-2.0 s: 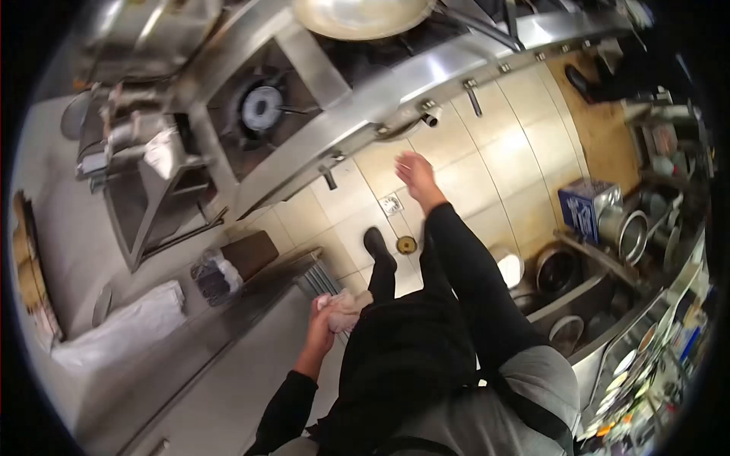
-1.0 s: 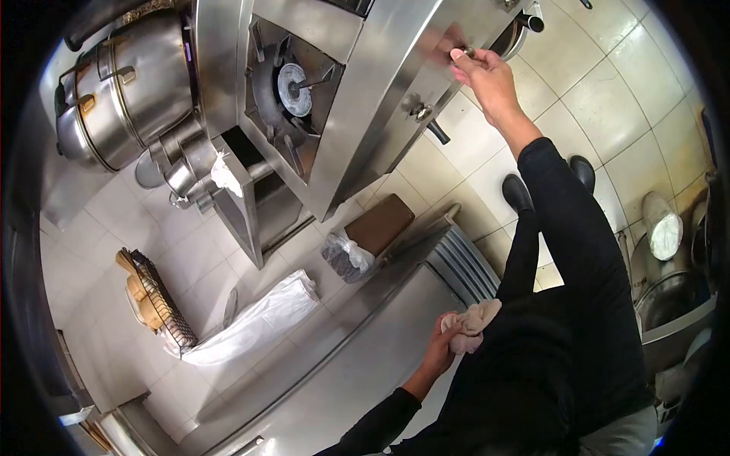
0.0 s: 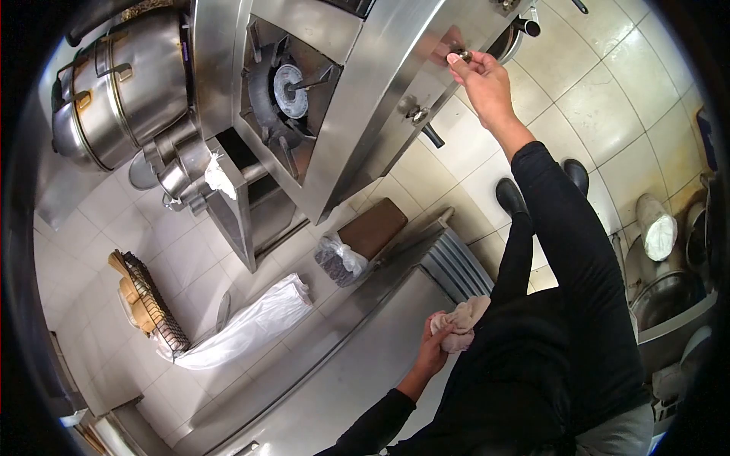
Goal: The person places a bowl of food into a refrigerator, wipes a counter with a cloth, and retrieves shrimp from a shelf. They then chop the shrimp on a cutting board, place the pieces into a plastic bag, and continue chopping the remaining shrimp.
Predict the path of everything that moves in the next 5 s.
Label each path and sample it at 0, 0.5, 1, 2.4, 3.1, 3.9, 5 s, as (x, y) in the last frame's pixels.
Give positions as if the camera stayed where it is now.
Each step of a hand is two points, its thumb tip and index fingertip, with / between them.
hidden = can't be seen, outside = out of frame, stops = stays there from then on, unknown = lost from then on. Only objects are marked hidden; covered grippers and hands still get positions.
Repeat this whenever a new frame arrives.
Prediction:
left hand: (450, 326)/(447, 313) (446, 319)/(459, 297) (473, 313)/(479, 274) (229, 261)/(233, 258) (134, 338)/(135, 339) (162, 344)/(161, 348) (162, 344)/(160, 346)
right hand: (450, 56)/(459, 56) (457, 303)/(456, 264) unknown

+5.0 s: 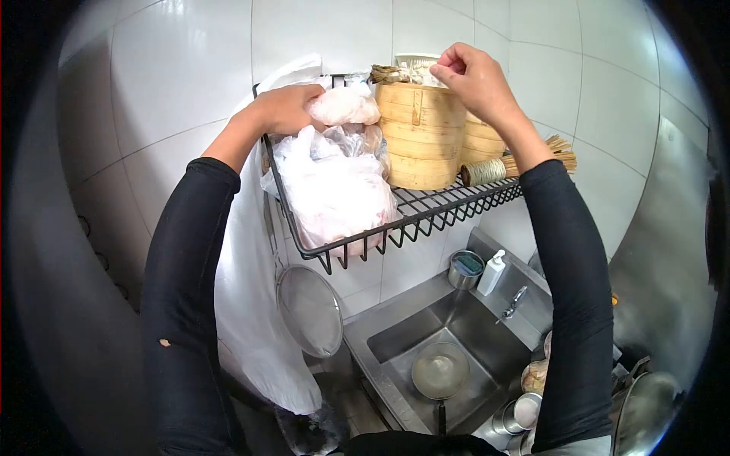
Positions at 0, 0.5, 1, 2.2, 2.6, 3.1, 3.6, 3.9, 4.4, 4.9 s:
small plastic bag of pink meat: (344, 106) (321, 69) (329, 114) (329, 114) (329, 114) (329, 114) hidden hidden hidden hidden
white plastic basket: (419, 63) (419, 63) (438, 67) (573, 79) (487, 34) (409, 69) (554, 131) hidden hidden hidden
bunch of raw shrimp: (405, 75) (405, 75) (405, 75) (440, 76) (374, 22) (286, 15) (639, 233) (618, 450) hidden outside
left hand: (324, 128)/(318, 98) (312, 81)/(296, 75) (364, 90)/(331, 79) (416, 90)/(409, 80) (362, 35)/(362, 35) outside/(300, 3) (627, 239)/(608, 219) outside/(636, 446) unknown
right hand: (431, 69)/(442, 70) (394, 68)/(405, 69) (469, 70)/(470, 63) (593, 87)/(596, 91) (508, 42)/(515, 40) (431, 55)/(439, 36) (670, 227)/(630, 184) unknown

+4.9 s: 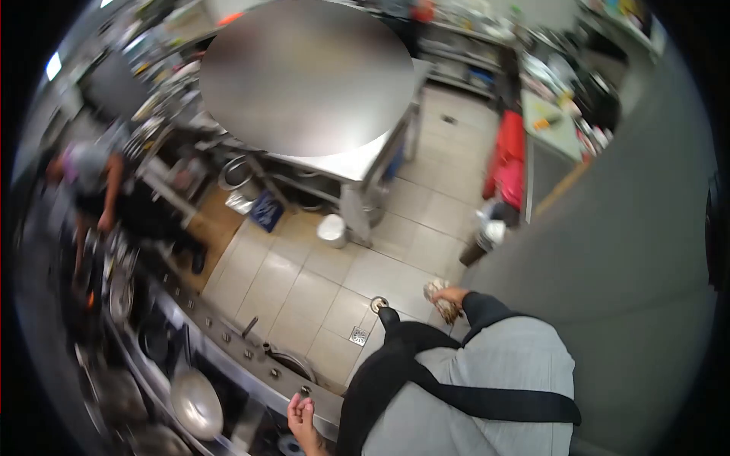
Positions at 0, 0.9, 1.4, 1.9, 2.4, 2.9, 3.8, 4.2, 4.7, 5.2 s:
bunch of raw shrimp: (441, 299) (507, 185) (575, 140) (561, 139) stops
steel mixing bowl: hidden hidden hidden hidden hidden (418, 103) (542, 86) stops
orange-handled knife: (547, 121) (547, 121) (547, 121) (547, 121) (547, 121) (547, 121) (547, 121) (554, 120) (571, 143) (560, 152)
left hand: (308, 405)/(299, 396) (402, 155)/(404, 152) (429, 106)/(428, 104) (424, 97)/(420, 85) (421, 99)/(416, 87) (424, 93)/(419, 83) (490, 73)/(491, 67) (512, 83)/(514, 80) (555, 120)/(564, 123) (556, 122)/(564, 122)
right hand: (432, 299)/(434, 302) (502, 164)/(503, 165) (563, 115)/(581, 122) (453, 138)/(454, 135) (402, 101)/(406, 103) (427, 101)/(429, 103) (543, 85)/(539, 90) (542, 119)/(547, 120) (557, 131)/(561, 138) (547, 143)/(552, 150)

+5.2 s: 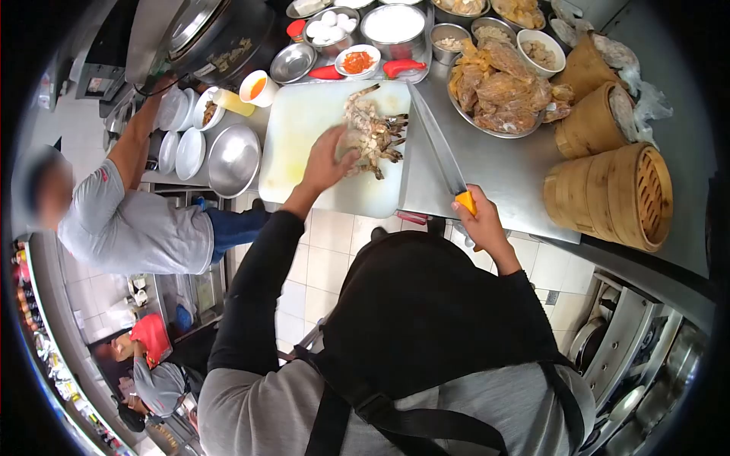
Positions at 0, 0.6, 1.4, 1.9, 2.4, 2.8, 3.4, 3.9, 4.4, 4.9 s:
bunch of raw shrimp: (372, 135) (360, 143) (354, 153) (364, 157) (360, 153) (362, 152) (351, 151) (373, 116) stops
orange-handled knife: (445, 157) (402, 161) (408, 166) (406, 167) (391, 153) (382, 186) (342, 140) (429, 151) (487, 190) (542, 295)
bunch of shrimp tails: hidden hidden hidden hidden hidden hidden (367, 149) (366, 148) (349, 140) (431, 267)
left hand: (356, 152)/(348, 127) (346, 163)/(341, 152) (349, 180)/(346, 166) (355, 167)/(348, 157) (354, 173)/(336, 157) (350, 172)/(338, 156) (339, 171)/(331, 159) (358, 151)/(348, 131) (352, 147)/(352, 135) (432, 277)/(434, 270)
right hand: (457, 204)/(464, 190) (425, 198)/(429, 193) (426, 199)/(433, 194) (425, 202)/(432, 195) (418, 201)/(423, 190) (399, 224)/(406, 214) (366, 174)/(367, 167) (434, 186)/(441, 192) (478, 236)/(476, 243) (521, 339)/(515, 340)

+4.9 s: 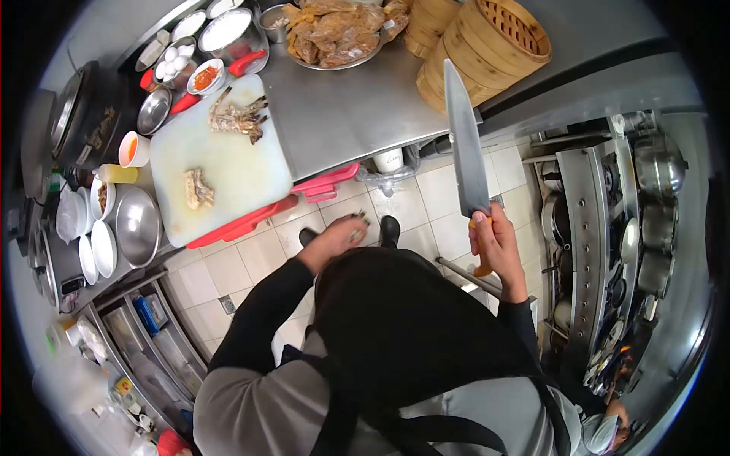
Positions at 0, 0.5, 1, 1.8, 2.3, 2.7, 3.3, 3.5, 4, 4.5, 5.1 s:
bunch of raw shrimp: (237, 117) (237, 117) (248, 120) (244, 162) (232, 166) (248, 162) (252, 158) (252, 156) (248, 153) (246, 155) (240, 155)
orange-handled knife: (469, 165) (493, 181) (391, 149) (303, 102) (312, 105) (304, 118) (317, 129) (313, 133) (299, 138) (272, 159) (241, 138)
bunch of shrimp tails: (358, 221) (382, 194) hidden hidden hidden hidden hidden hidden hidden hidden hidden
left hand: (364, 230)/(362, 223) (388, 199)/(388, 190) (228, 140)/(235, 106) (223, 161)/(221, 155) (203, 173)/(205, 168) (254, 173)/(250, 157) (253, 164)/(247, 161) (252, 155)/(245, 156) (263, 157)/(237, 151) (250, 166)/(228, 155) (239, 166)/(229, 161)
right hand: (478, 213)/(475, 221) (504, 228)/(501, 235) (412, 204)/(413, 212) (338, 132)/(342, 137) (346, 133)/(350, 139) (336, 140)/(346, 146) (348, 151)/(357, 156) (344, 155)/(353, 160) (330, 157)/(340, 160) (313, 170)/(313, 164) (290, 153)/(286, 145)

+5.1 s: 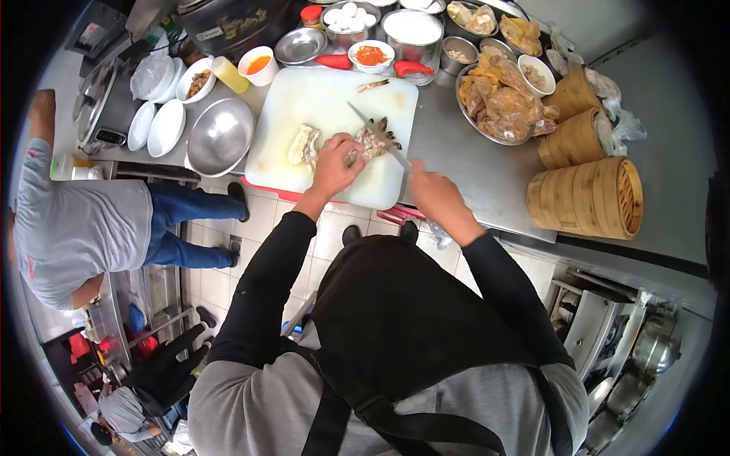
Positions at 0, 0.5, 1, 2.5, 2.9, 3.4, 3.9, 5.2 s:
bunch of raw shrimp: (363, 146) (357, 153) (353, 155) (321, 152) (321, 152) (321, 152) (321, 152) (335, 156)
orange-handled knife: (388, 141) (368, 143) (370, 147) (482, 221) (517, 254) (545, 309) (479, 241) (353, 138)
bunch of shrimp tails: hidden (381, 134) (381, 134) (391, 123) (389, 129) (461, 243) hidden hidden
left hand: (365, 160)/(360, 149) (366, 158)/(361, 147) (361, 163)/(359, 152) (403, 136)/(402, 130) (394, 133)/(390, 126) (462, 233)/(463, 233) (365, 189)/(315, 160) (343, 157)/(326, 139)
right hand: (422, 185)/(421, 175) (396, 180)/(397, 172) (403, 183)/(402, 175) (474, 254)/(471, 261) (505, 288)/(500, 293) (533, 340)/(530, 345) (485, 277)/(485, 279) (394, 165)/(395, 156)

